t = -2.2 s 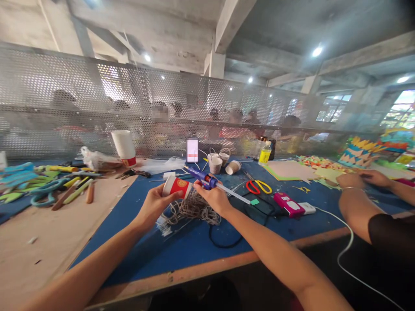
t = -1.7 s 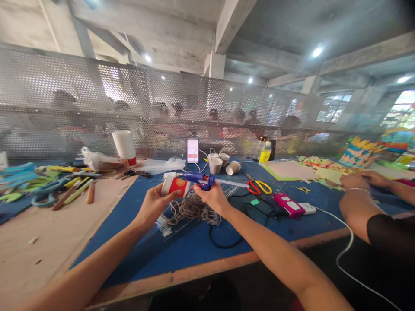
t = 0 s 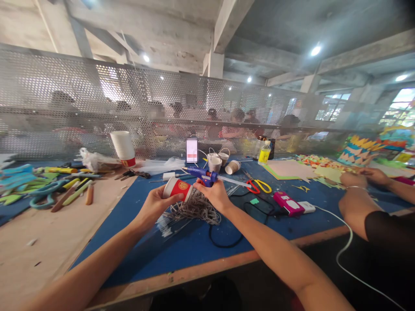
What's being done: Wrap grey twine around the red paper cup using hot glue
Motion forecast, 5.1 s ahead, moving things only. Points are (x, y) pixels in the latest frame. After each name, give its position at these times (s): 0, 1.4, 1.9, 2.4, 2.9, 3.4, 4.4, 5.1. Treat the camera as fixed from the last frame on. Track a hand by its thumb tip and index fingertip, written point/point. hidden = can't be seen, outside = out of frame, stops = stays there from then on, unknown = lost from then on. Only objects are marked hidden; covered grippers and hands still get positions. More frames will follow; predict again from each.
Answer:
left hand: (184, 196)/(183, 190) (183, 197)/(182, 189) (183, 197)/(182, 189) (182, 198)/(181, 190) (183, 198)/(182, 190) (183, 198)/(182, 189) (182, 197)/(181, 188) (178, 188)/(180, 185)

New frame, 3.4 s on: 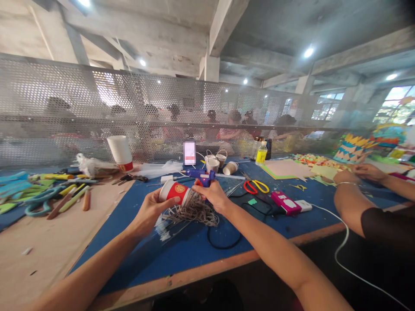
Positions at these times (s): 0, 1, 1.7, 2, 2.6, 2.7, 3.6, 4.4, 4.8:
red and white paper cup: (175, 192) (176, 189) (174, 189) (171, 187) (174, 189) (173, 188) (162, 198) (166, 204) (162, 200)
blue hot glue gun: (204, 177) (203, 179) (203, 177) (205, 174) (208, 172) (206, 173) (225, 172) (234, 194) (236, 197)
left hand: (181, 201)/(180, 192) (179, 200)/(178, 191) (175, 190)/(177, 188) (172, 189)/(173, 186) (172, 190)/(175, 186) (172, 188)/(175, 185) (164, 201)/(164, 196) (169, 206)/(169, 198) (163, 203)/(164, 196)
right hand: (191, 187)/(195, 186) (189, 189)/(194, 185) (194, 182)/(194, 180) (195, 179)/(194, 181) (194, 181)/(196, 181) (192, 183)/(194, 182) (221, 178)/(223, 176) (237, 197)/(237, 187) (171, 216)/(179, 197)

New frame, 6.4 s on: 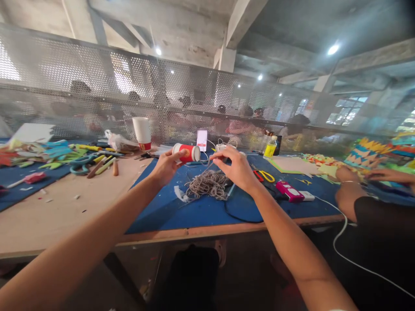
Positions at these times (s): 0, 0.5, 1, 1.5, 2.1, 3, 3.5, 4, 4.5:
red and white paper cup: (186, 153) (188, 154) (187, 155) (185, 154) (180, 154) (174, 152) (176, 154) (178, 157) (186, 162)
grey twine bundle: (207, 185) (207, 181) (200, 186) (202, 185) (207, 186) (199, 193) (201, 192) stops
left hand: (187, 150)/(186, 151) (186, 152)/(185, 152) (186, 153)/(185, 153) (184, 152)/(182, 152) (178, 152)/(177, 153) (170, 149)/(171, 149) (173, 152)/(173, 151) (176, 155)/(178, 154) (186, 163)/(189, 161)
right hand: (217, 159)/(211, 159) (208, 197)/(203, 185) (205, 185)/(202, 185) (198, 192)/(195, 198) (178, 190)/(176, 190) (181, 186)/(178, 184) (179, 186)/(179, 186) (205, 155)/(203, 149) (195, 174)/(198, 159)

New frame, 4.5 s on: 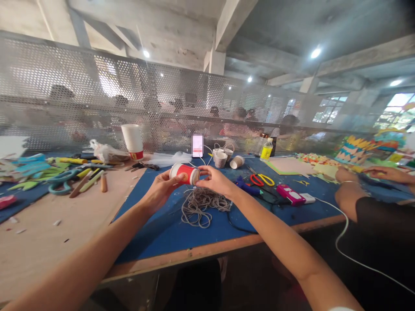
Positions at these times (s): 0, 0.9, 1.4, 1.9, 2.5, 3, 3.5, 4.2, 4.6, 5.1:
red and white paper cup: (184, 174) (184, 175) (184, 174) (182, 173) (178, 172) (176, 172) (176, 172) (179, 174) (175, 172) (175, 173)
blue hot glue gun: (246, 186) (246, 186) (246, 186) (246, 186) (246, 186) (246, 186) (243, 185) (241, 162) (206, 165) (205, 175)
right hand: (194, 184)/(197, 168) (199, 179)/(201, 175) (203, 178)/(202, 178) (205, 175)/(207, 175) (198, 187)/(196, 188) (242, 172)/(241, 172) (247, 189)/(248, 184) (234, 167)/(235, 167) (201, 174)/(202, 175) (201, 183)/(205, 182)

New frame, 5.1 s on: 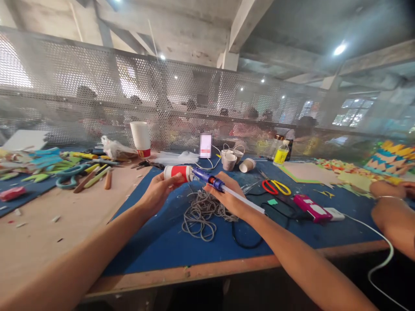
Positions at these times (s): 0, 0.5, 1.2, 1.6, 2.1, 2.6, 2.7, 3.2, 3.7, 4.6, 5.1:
blue hot glue gun: (210, 180) (205, 183) (204, 186) (204, 186) (205, 185) (205, 185) (205, 185) (205, 184) (207, 183) (210, 181) (213, 178)

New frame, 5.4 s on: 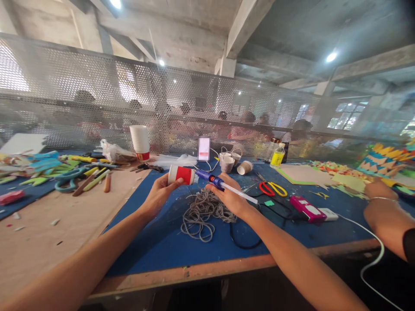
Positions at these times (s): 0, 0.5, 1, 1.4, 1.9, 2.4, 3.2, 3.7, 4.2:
red and white paper cup: (182, 175) (180, 176) (178, 175) (181, 177) (181, 177) (181, 178) (185, 181) (188, 184) (189, 186)
blue hot glue gun: (212, 179) (220, 171) (248, 169) (249, 181) (248, 185) stops
left hand: (187, 181)/(187, 175) (183, 177)/(185, 175) (182, 176)/(182, 176) (184, 177)/(184, 176) (183, 178)/(185, 177) (184, 177)/(186, 175) (188, 182)/(190, 180) (192, 185)/(193, 183) (192, 186)/(195, 183)
right hand: (208, 185)/(214, 187) (214, 177)/(216, 177) (248, 177)/(252, 171) (250, 187)/(255, 182) (248, 189)/(254, 185) (202, 188)/(203, 175) (202, 177)/(203, 180) stops

